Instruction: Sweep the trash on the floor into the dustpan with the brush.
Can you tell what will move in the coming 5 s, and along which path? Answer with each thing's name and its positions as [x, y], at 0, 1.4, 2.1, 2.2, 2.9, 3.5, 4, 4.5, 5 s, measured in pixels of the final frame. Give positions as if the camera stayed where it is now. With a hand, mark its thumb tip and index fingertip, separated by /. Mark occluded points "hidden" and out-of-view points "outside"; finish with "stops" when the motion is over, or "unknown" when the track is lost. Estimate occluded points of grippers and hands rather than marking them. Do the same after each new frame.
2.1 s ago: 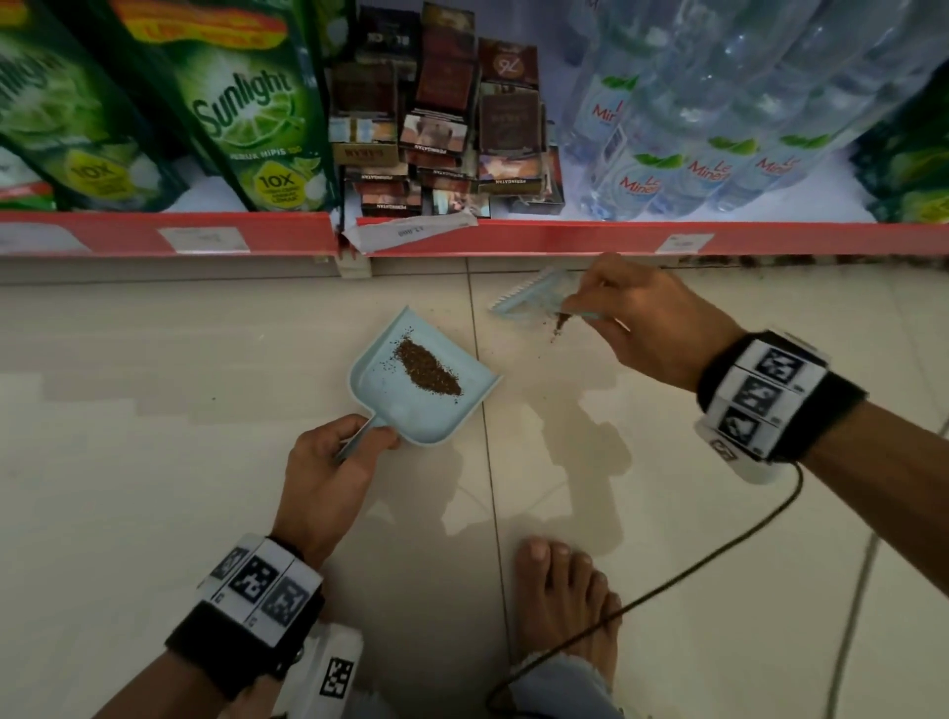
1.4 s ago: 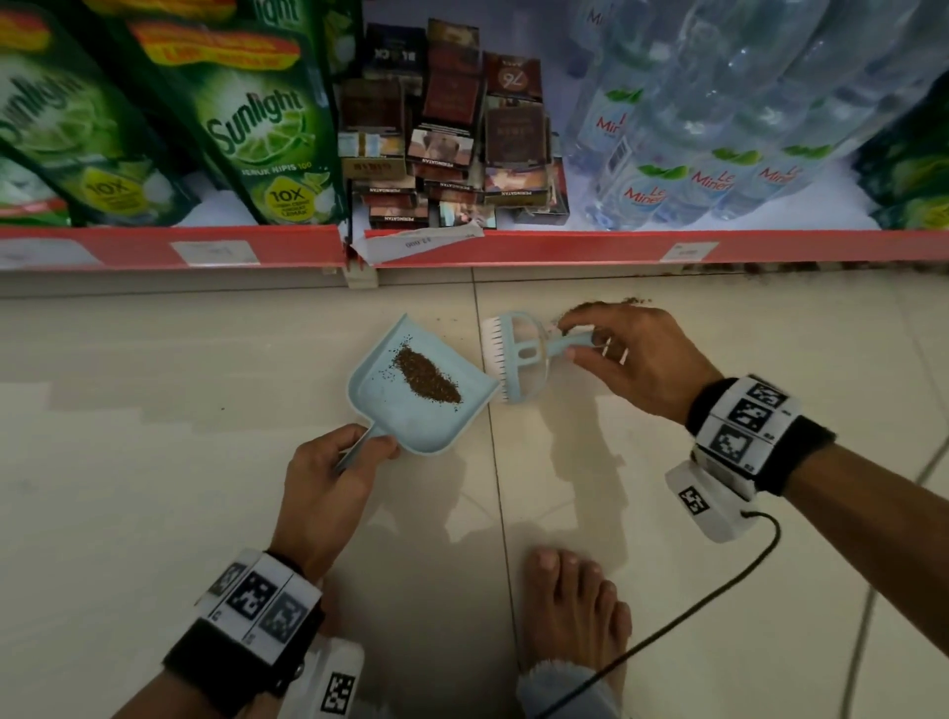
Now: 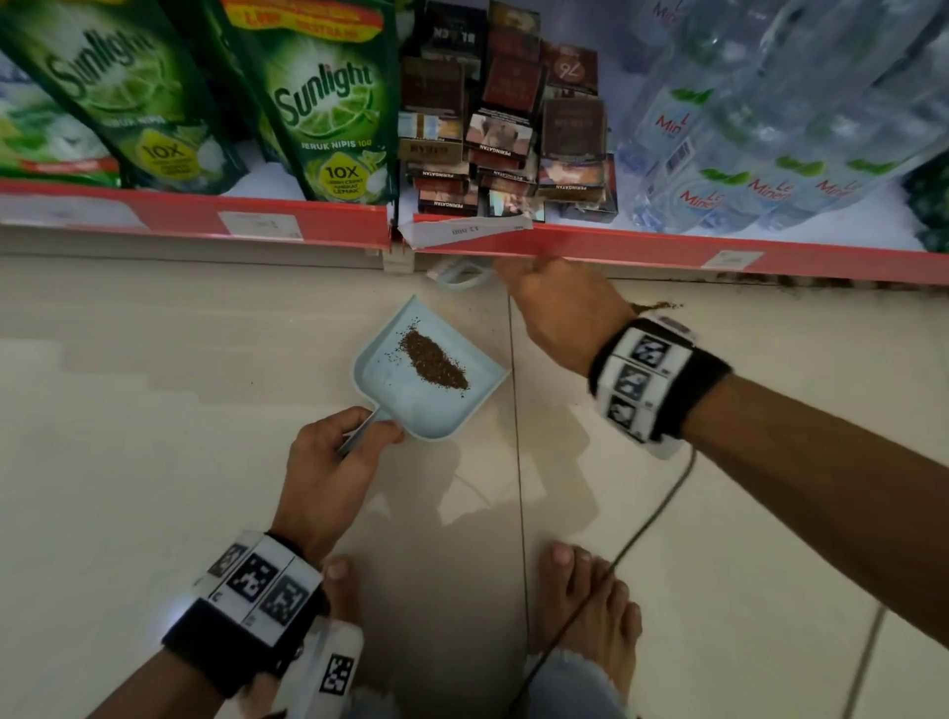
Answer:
light blue dustpan: [427, 372] [482, 381] [560, 363] [564, 361] [579, 358] [629, 351] [620, 350] [608, 354] [574, 363]
small light blue hand brush: [466, 271] [564, 323] [598, 276] [609, 285] [670, 289] [721, 301] [722, 296] [696, 302] [631, 295]
left hand: [392, 423]/[396, 445] [446, 418]/[438, 446] [519, 396]/[523, 419] [522, 395]/[529, 418] [541, 399]/[544, 422] [588, 384]/[592, 402] [581, 384]/[589, 399] [571, 391]/[569, 407] [536, 399]/[541, 420]
right hand: [536, 289]/[492, 253] [640, 331]/[580, 313] [655, 296]/[624, 259] [665, 307]/[628, 271] [712, 322]/[685, 305] [757, 338]/[732, 308] [753, 332]/[730, 300] [734, 332]/[696, 303] [690, 316]/[642, 289]

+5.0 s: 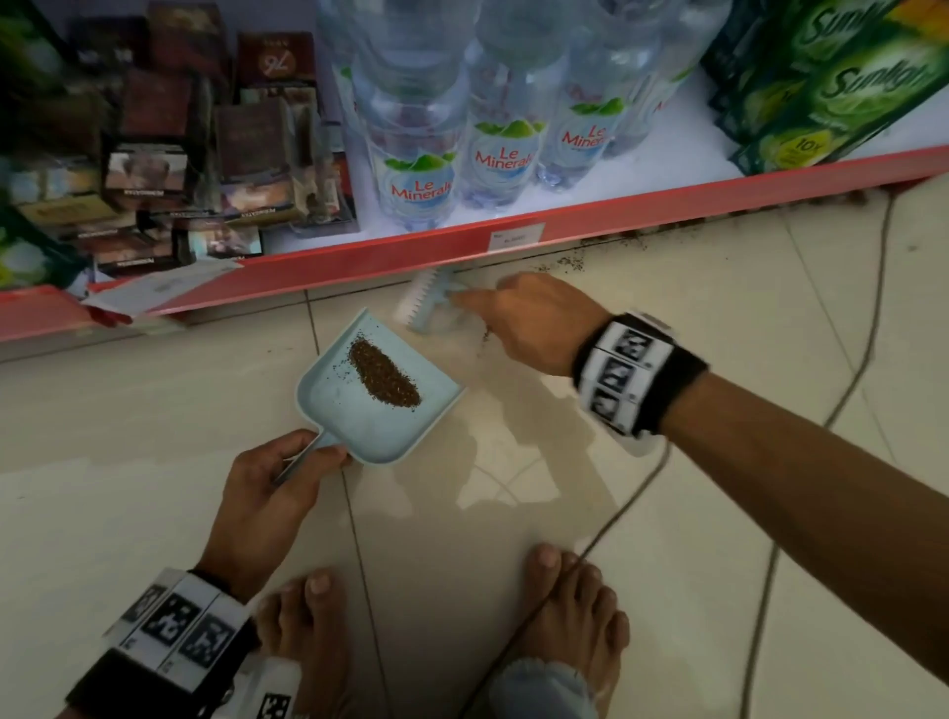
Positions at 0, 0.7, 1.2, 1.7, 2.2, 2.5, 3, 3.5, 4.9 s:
light blue dustpan: [375, 391] [468, 361] [498, 363] [606, 334] [732, 323] [776, 292] [789, 291] [792, 286] [786, 282]
small light blue hand brush: [430, 299] [584, 250] [597, 253] [685, 288] [841, 248] [889, 213] [859, 205] [875, 203] [833, 221]
left hand: [335, 444]/[344, 465] [429, 405]/[428, 420] [457, 396]/[451, 414] [567, 364]/[546, 381] [694, 337]/[669, 358] [750, 307]/[706, 333] [760, 307]/[720, 330] [769, 301]/[723, 326] [763, 299]/[710, 327]
right hand: [497, 308]/[444, 288] [621, 270]/[607, 262] [627, 269]/[618, 248] [740, 299]/[715, 296] [860, 279]/[853, 255] [919, 233]/[903, 222] [879, 203]/[862, 208] [886, 203]/[862, 196] [861, 233]/[855, 251]

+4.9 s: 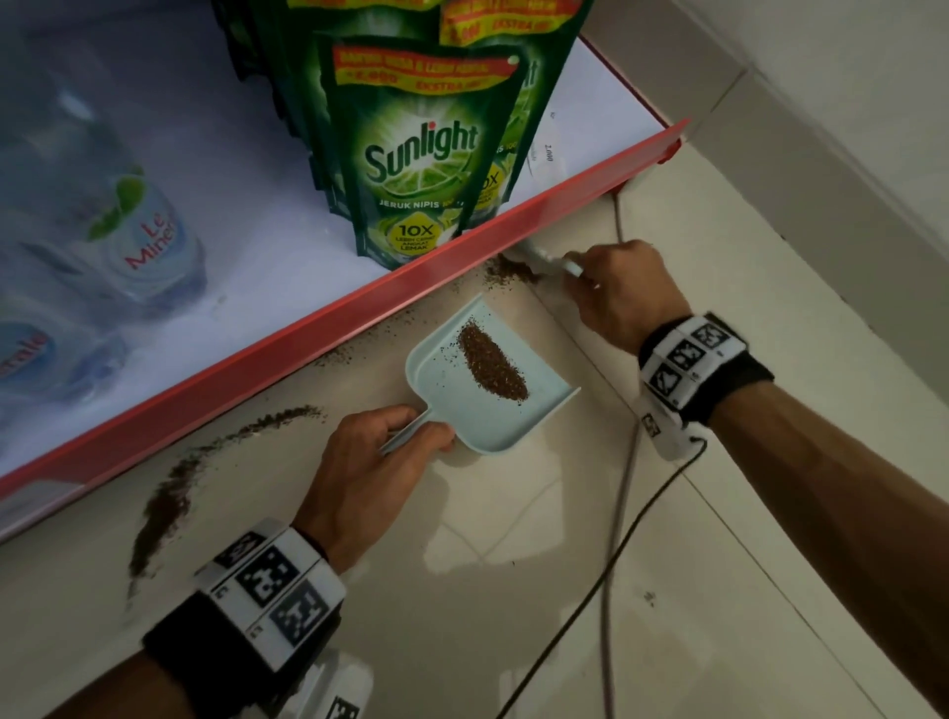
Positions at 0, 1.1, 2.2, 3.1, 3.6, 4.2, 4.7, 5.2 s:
light blue dustpan: [486, 378] [422, 404] [418, 414] [361, 447] [315, 466] [294, 487] [242, 549] [231, 579]
small light blue hand brush: [543, 261] [559, 243] [554, 276] [410, 335] [445, 317] [453, 293] [470, 303] [356, 420]
left hand: [450, 426]/[432, 453] [380, 456]/[388, 483] [375, 468]/[379, 497] [310, 509]/[315, 536] [268, 534]/[274, 561] [247, 561]/[263, 581] [186, 630]/[211, 646] [177, 659]/[190, 686]
right hand: [571, 269]/[578, 285] [588, 257]/[566, 256] [593, 296]/[588, 308] [441, 337]/[427, 335] [481, 335]/[458, 327] [467, 291]/[453, 287] [496, 320]/[473, 299] [396, 443]/[378, 434]

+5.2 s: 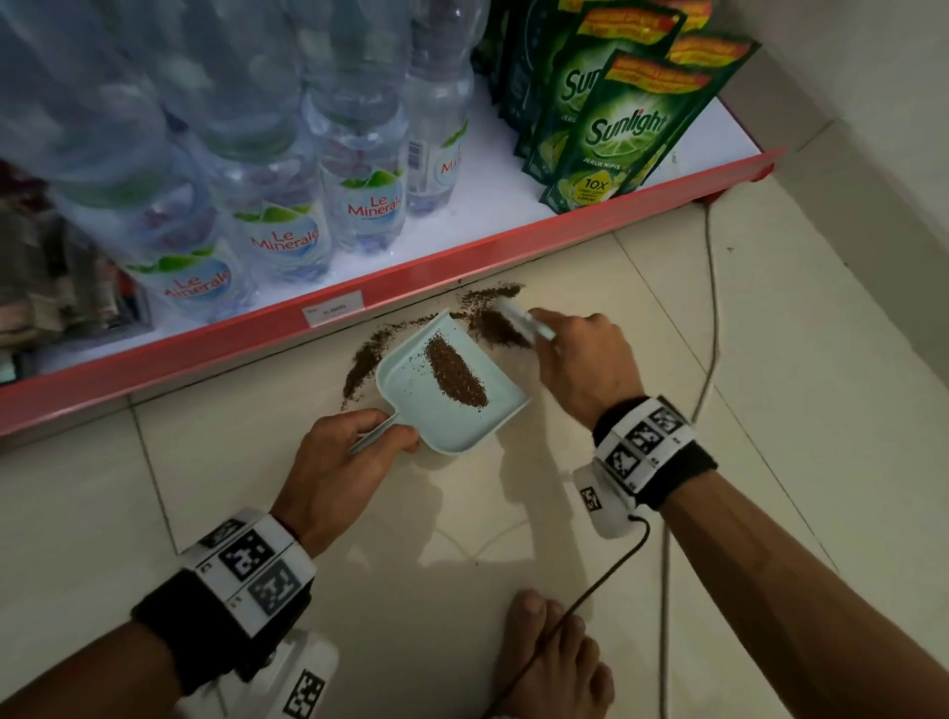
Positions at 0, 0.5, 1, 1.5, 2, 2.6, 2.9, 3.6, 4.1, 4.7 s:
light blue dustpan: [448, 385] [435, 382] [409, 383] [377, 391] [343, 400] [333, 409] [323, 422] [318, 433] [291, 438] [304, 430]
small light blue hand brush: [519, 316] [517, 343] [538, 269] [574, 256] [475, 319] [434, 339] [508, 286] [369, 333] [352, 360] [480, 306]
left hand: [412, 425]/[412, 448] [399, 424]/[399, 446] [378, 422]/[385, 444] unknown
right hand: [548, 333]/[529, 331] [547, 367]/[531, 361] [553, 271]/[541, 266] [583, 266]/[572, 259] [503, 324]/[475, 307] [469, 333]/[441, 326] [523, 294]/[500, 282] [400, 336]/[363, 321] [387, 363]/[336, 345] [508, 314]/[485, 309]

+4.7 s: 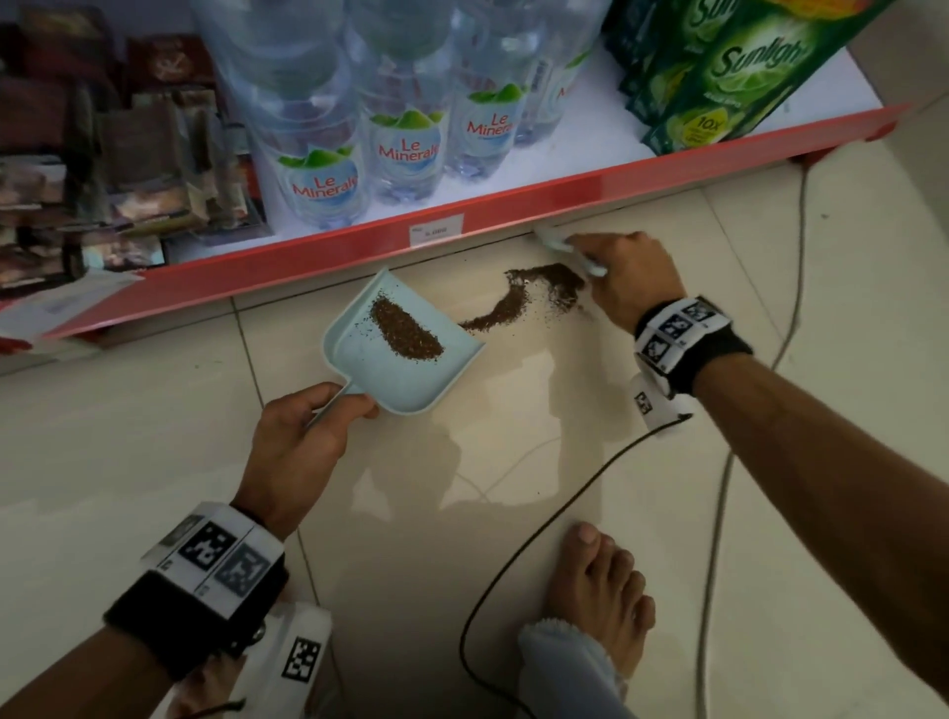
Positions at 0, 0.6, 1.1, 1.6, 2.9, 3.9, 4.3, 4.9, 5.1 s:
light blue dustpan: [399, 344] [410, 336] [406, 335] [397, 333] [390, 338] [323, 379] [390, 363] [441, 356] [443, 352]
small light blue hand brush: [565, 248] [556, 265] [516, 273] [513, 286] [533, 243] [486, 330] [570, 236] [625, 260] [552, 300]
left hand: [365, 393]/[372, 415] [378, 382]/[384, 406] [372, 384]/[380, 404] [366, 385]/[373, 404] [354, 387]/[362, 411] [287, 442]/[302, 457] [349, 418]/[360, 435] [399, 404]/[409, 419] [398, 399]/[410, 414]
right hand: [593, 257]/[568, 251] [591, 266]/[565, 255] [545, 274]/[522, 267] [539, 285]/[515, 279] [553, 242]/[536, 237] [520, 324]/[496, 320] [609, 245]/[568, 232] [653, 278]/[634, 278] [584, 312]/[566, 316]

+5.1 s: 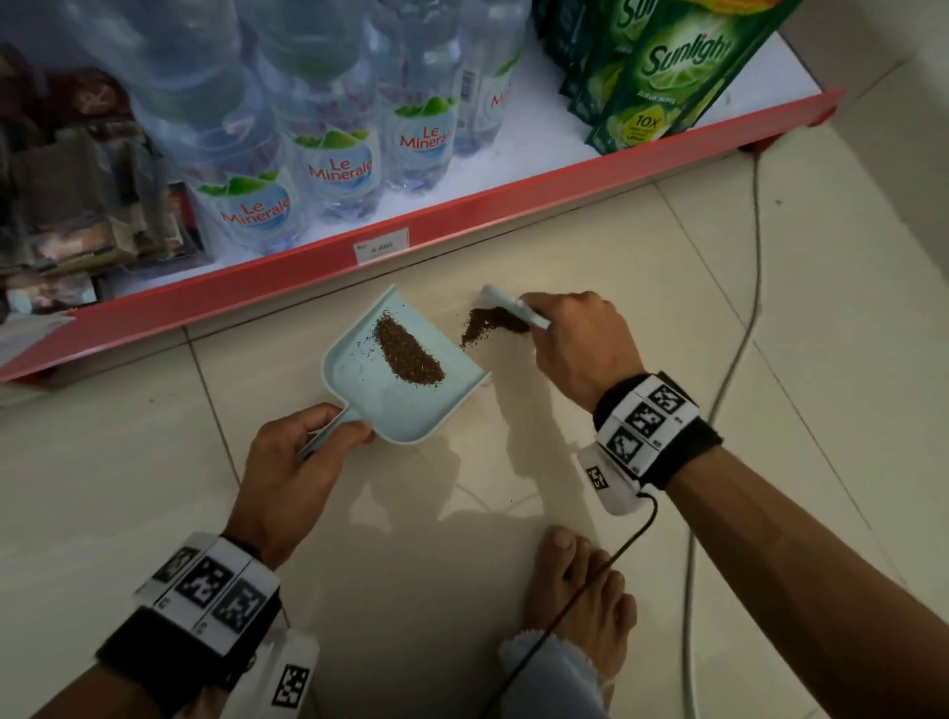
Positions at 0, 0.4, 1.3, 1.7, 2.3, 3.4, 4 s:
light blue dustpan: [400, 368] [391, 370] [380, 377] [366, 380] [351, 394] [404, 373] [401, 368]
small light blue hand brush: [510, 305] [560, 296] [520, 246] [493, 275] [503, 306] [569, 353] [533, 271]
left hand: [357, 418]/[371, 433] [353, 424]/[363, 438] [342, 429]/[354, 446] [335, 432]/[341, 448] [324, 449]/[326, 465] [370, 426]/[372, 439] [361, 421]/[372, 436]
right hand: [542, 315]/[526, 320] [585, 316]/[572, 312] [541, 254]/[522, 246] [511, 288]/[496, 273] [516, 299]/[521, 306] [570, 370]/[573, 362] [557, 279]/[543, 274]

